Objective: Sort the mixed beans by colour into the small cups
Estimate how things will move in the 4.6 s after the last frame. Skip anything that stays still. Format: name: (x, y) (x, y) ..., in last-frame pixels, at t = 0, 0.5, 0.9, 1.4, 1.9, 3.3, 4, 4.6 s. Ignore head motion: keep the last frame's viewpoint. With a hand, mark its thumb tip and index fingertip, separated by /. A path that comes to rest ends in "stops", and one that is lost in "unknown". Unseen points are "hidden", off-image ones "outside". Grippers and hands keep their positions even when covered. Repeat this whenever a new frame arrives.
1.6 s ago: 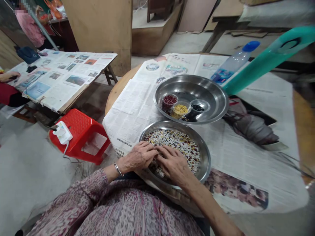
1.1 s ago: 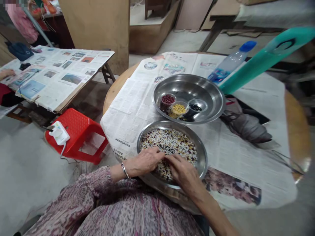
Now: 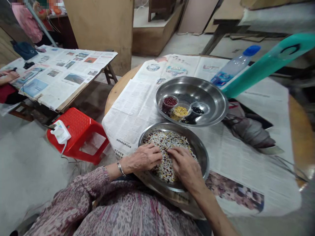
left hand: (162, 162)/(159, 160) (150, 158)/(147, 160) (151, 158)/(145, 160) (150, 158)/(150, 155) (153, 160)/(151, 158) (152, 157)/(147, 159) stops
right hand: (172, 156)/(165, 152) (159, 165)/(153, 159) (169, 145)/(163, 141) (148, 158)/(143, 149) (164, 166)/(163, 159) (185, 155)/(178, 148) (166, 160)/(162, 151) (163, 172)/(157, 173)

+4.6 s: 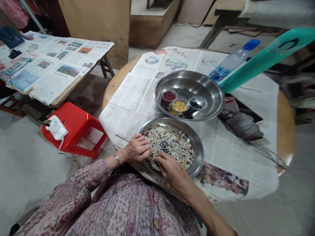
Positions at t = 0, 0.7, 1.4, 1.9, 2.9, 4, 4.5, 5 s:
pinch of black beans: hidden hidden hidden hidden hidden hidden (159, 148) (201, 104)
right hand: (161, 164)/(155, 166) (161, 151)/(157, 152) (171, 142)/(170, 140) (155, 157)/(151, 155) (170, 138)/(167, 132) (155, 148)/(150, 146) (161, 149)/(159, 151) (202, 104)/(200, 105)

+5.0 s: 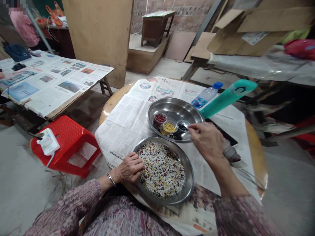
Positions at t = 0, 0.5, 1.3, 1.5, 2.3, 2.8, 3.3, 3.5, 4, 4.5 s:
pinch of black beans: (188, 128) (182, 127) hidden hidden hidden hidden hidden hidden hidden hidden
left hand: (141, 172)/(141, 171) (141, 172)/(141, 171) (142, 171)/(142, 171) (142, 170)/(143, 169) (144, 169)/(146, 165) (143, 168)/(145, 165) (146, 181)/(147, 168) (154, 185)/(159, 181) (166, 176)/(175, 162) (157, 175)/(159, 174)
right hand: (190, 128)/(188, 128) (182, 127)/(183, 129) (161, 159)/(159, 160) (159, 150)/(157, 148) (167, 182)/(169, 189) (156, 170)/(152, 170) (180, 180)/(172, 170) (185, 184)/(178, 176) (188, 184)/(181, 180) (187, 183)/(181, 180)

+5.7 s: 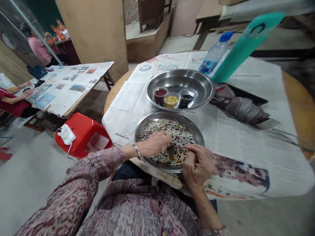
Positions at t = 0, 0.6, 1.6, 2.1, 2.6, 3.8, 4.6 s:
left hand: (167, 144)/(170, 144) (178, 132)/(180, 132) (163, 137)/(164, 140) (170, 139)/(173, 141) (168, 141)/(170, 139) (156, 149)/(165, 152) (157, 134)/(161, 129)
right hand: (191, 150)/(184, 148) (192, 150)/(186, 147) (191, 149)/(185, 148) (191, 150)/(185, 148) (190, 150)/(185, 148) (202, 150)/(195, 141) (200, 149)/(194, 143)

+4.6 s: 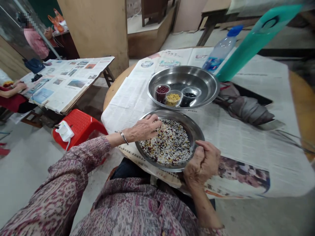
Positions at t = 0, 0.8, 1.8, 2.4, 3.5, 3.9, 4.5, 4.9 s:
left hand: (157, 133)/(161, 127) (177, 139)/(172, 124) (164, 143)/(171, 146) (170, 142)/(174, 146) (164, 137)/(167, 137) (156, 143)/(158, 144) (174, 139)/(177, 141) (179, 156)/(185, 157)
right hand: (201, 149)/(195, 142) (199, 149)/(194, 143) (198, 147)/(193, 142) (196, 147)/(193, 143) (195, 147)/(191, 143) (194, 147)/(192, 143) (194, 147)/(191, 143) (199, 148)/(194, 143)

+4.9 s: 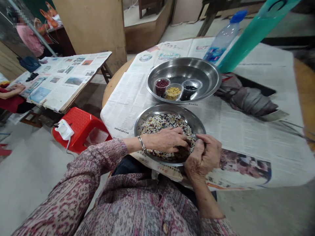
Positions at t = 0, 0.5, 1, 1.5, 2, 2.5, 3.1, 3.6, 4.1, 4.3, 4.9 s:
left hand: (180, 151)/(187, 151) (161, 128)/(157, 123) (169, 132)/(176, 133) (166, 138)/(171, 136) (166, 154)/(179, 160) (156, 137)/(157, 130) (184, 133)/(182, 125) (169, 138)/(172, 138) (181, 158)/(191, 142) (182, 146)/(186, 128) (178, 155)/(186, 136)
right hand: (201, 142)/(196, 137) (199, 142)/(195, 137) (198, 141)/(194, 137) (197, 141)/(194, 137) (197, 141)/(193, 137) (196, 141)/(193, 137) (196, 141)/(193, 138) (197, 141)/(193, 137) (196, 141)/(193, 137) (195, 141)/(192, 137) (192, 141)/(190, 137)

